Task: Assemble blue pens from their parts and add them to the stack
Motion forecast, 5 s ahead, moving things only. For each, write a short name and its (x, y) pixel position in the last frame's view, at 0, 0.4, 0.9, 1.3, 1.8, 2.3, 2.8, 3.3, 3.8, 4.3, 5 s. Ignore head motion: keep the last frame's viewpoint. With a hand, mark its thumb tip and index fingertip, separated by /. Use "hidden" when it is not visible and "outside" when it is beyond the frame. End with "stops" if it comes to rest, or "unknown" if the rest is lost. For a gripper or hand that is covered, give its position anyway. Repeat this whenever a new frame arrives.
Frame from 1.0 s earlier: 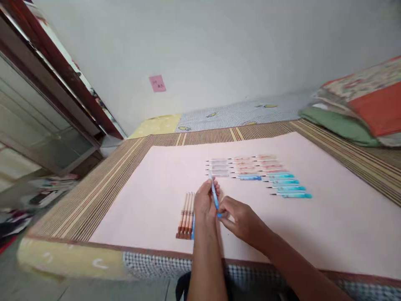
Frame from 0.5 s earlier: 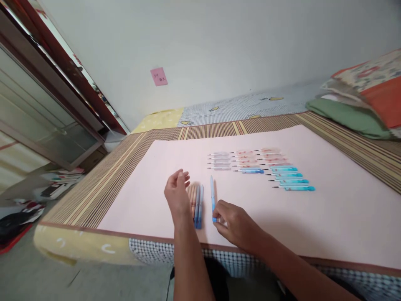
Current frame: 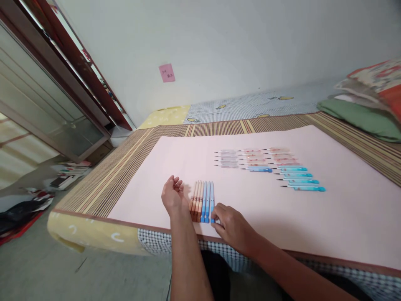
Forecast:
left hand: (173, 180)/(173, 177) (173, 180)/(173, 177) (175, 178)/(175, 176) (177, 178)/(176, 175) (173, 180)/(173, 179) (223, 290)/(222, 273) outside outside/(266, 286) (230, 283)/(219, 257) outside (252, 289)/(245, 256)
right hand: (216, 223)/(214, 222) (216, 223)/(213, 222) (216, 225)/(212, 222) (216, 226)/(213, 223) (237, 199)/(236, 200) (311, 272)/(312, 280) outside outside (278, 277)/(274, 274) outside/(275, 275) (296, 294)/(287, 263)

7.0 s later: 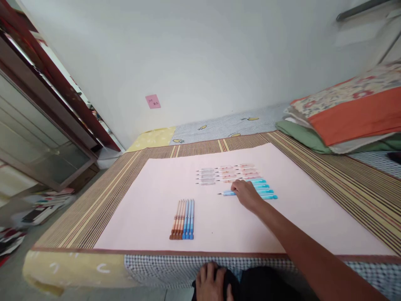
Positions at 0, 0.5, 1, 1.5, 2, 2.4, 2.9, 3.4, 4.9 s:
light blue pen front barrel: hidden (230, 194) (231, 201) (224, 236) (219, 236) (210, 238) (209, 242) (202, 229) (215, 234)
white pen refill: (227, 194) (227, 194) (227, 194) (227, 194) (227, 194) (227, 194) (227, 194) (238, 196) (247, 248)
right hand: (238, 190)/(234, 193) (238, 192)/(236, 197) (241, 199)/(236, 201) (234, 237)/(231, 235) (232, 237)/(229, 237) (248, 212)/(244, 212) (239, 200)/(239, 204) (243, 193)/(241, 194) (251, 238)/(249, 244)

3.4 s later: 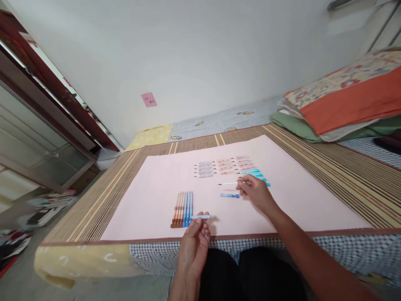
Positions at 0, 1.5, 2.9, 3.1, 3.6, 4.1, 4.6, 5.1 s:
light blue pen front barrel: (200, 217) (211, 219) (214, 223) (214, 224) (208, 219) (206, 212) (207, 198) (202, 196)
white pen refill: (231, 183) (236, 223) (235, 228) (235, 229) (235, 224) (234, 214) (238, 211) (239, 211)
left hand: (202, 220)/(200, 215) (214, 220)/(213, 220) (220, 222)/(218, 227) (219, 223)/(217, 228) (210, 218)/(209, 219) (203, 211)/(203, 212) (210, 197)/(209, 198) (204, 195)/(202, 197)
right hand: (238, 182)/(236, 183) (244, 219)/(242, 226) (245, 221)/(246, 233) (245, 223)/(246, 233) (246, 223)/(246, 231) (249, 215)/(249, 221) (252, 214)/(251, 218) (252, 214)/(251, 217)

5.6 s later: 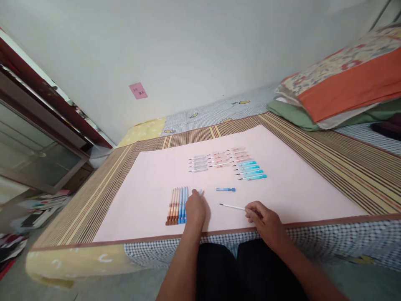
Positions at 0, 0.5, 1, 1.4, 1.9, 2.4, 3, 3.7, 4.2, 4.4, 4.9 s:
white pen refill: (234, 207) (233, 200) (231, 202) (231, 202) (229, 204) (228, 206) (227, 205) (228, 206) (226, 212) stops
left hand: (200, 198)/(200, 197) (208, 191)/(207, 198) (210, 192)/(211, 195) (211, 191)/(210, 195) (212, 189)/(210, 197) (209, 190)/(208, 197) (211, 191)/(208, 201) (214, 191)/(213, 193) (199, 189)/(201, 188) (195, 189)/(196, 189) (197, 189)/(196, 191)
right hand: (247, 208)/(247, 211) (250, 204)/(249, 206) (245, 207)/(245, 210) (246, 207)/(245, 211) (241, 211)/(242, 217) (240, 214)/(242, 219) (239, 214)/(241, 219) (232, 213)/(234, 220) (235, 221)/(237, 228) stops

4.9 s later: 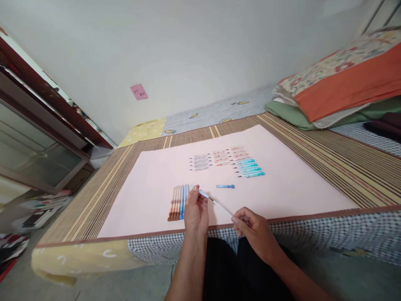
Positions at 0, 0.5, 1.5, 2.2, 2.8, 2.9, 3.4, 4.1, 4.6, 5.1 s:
light blue pen front barrel: (202, 193) (211, 197) (219, 219) (202, 172) (200, 173) (199, 173) (199, 172) (202, 172) stops
white pen refill: (224, 207) (227, 204) (235, 221) (207, 168) (206, 171) (206, 171) (208, 173) hidden hidden hidden
blue pen rear barrel: (226, 186) (226, 186) (226, 186) (226, 186) (227, 173) (227, 172) (224, 173) (221, 175) stops
left hand: (198, 186)/(197, 188) (209, 190)/(205, 199) (215, 218)/(213, 213) (199, 174)/(200, 173) (195, 172)/(197, 172) (194, 171)/(196, 171) (196, 168)/(198, 171) (199, 167)/(202, 175) (203, 168)/(205, 173) (207, 171)/(207, 168)
right hand: (233, 217)/(235, 223) (239, 210)/(240, 213) (244, 224)/(234, 217) (224, 176)/(221, 173) (221, 174)/(223, 174) (222, 172)/(224, 171) (218, 175)/(218, 173) (216, 175)/(216, 174) (217, 175)/(216, 176) (219, 174)/(218, 178)

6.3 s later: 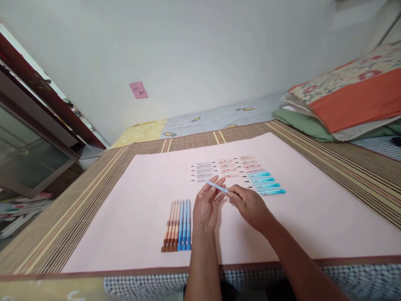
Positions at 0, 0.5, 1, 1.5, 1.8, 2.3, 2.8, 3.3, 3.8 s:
light blue pen front barrel: (214, 185) (215, 185) (216, 185) (214, 185) (217, 187) (209, 190) (210, 191) (204, 187) (206, 188)
blue pen rear barrel: (229, 193) (230, 194) (231, 194) (227, 195) (229, 197) (224, 200) (223, 205) stops
left hand: (217, 184)/(217, 179) (217, 184)/(217, 184) (218, 186)/(219, 184) (218, 183)/(216, 190) (219, 185)/(219, 186) (204, 183)/(204, 187) (205, 184)/(207, 184) (204, 184)/(204, 180) (204, 183)/(206, 179)
right hand: (228, 192)/(228, 198) (229, 193)/(231, 199) (228, 193)/(232, 203) (226, 193)/(230, 204) (226, 194)/(227, 206) (229, 206)/(219, 193) (228, 217)/(216, 194) (229, 216)/(217, 195) (230, 219)/(220, 197)

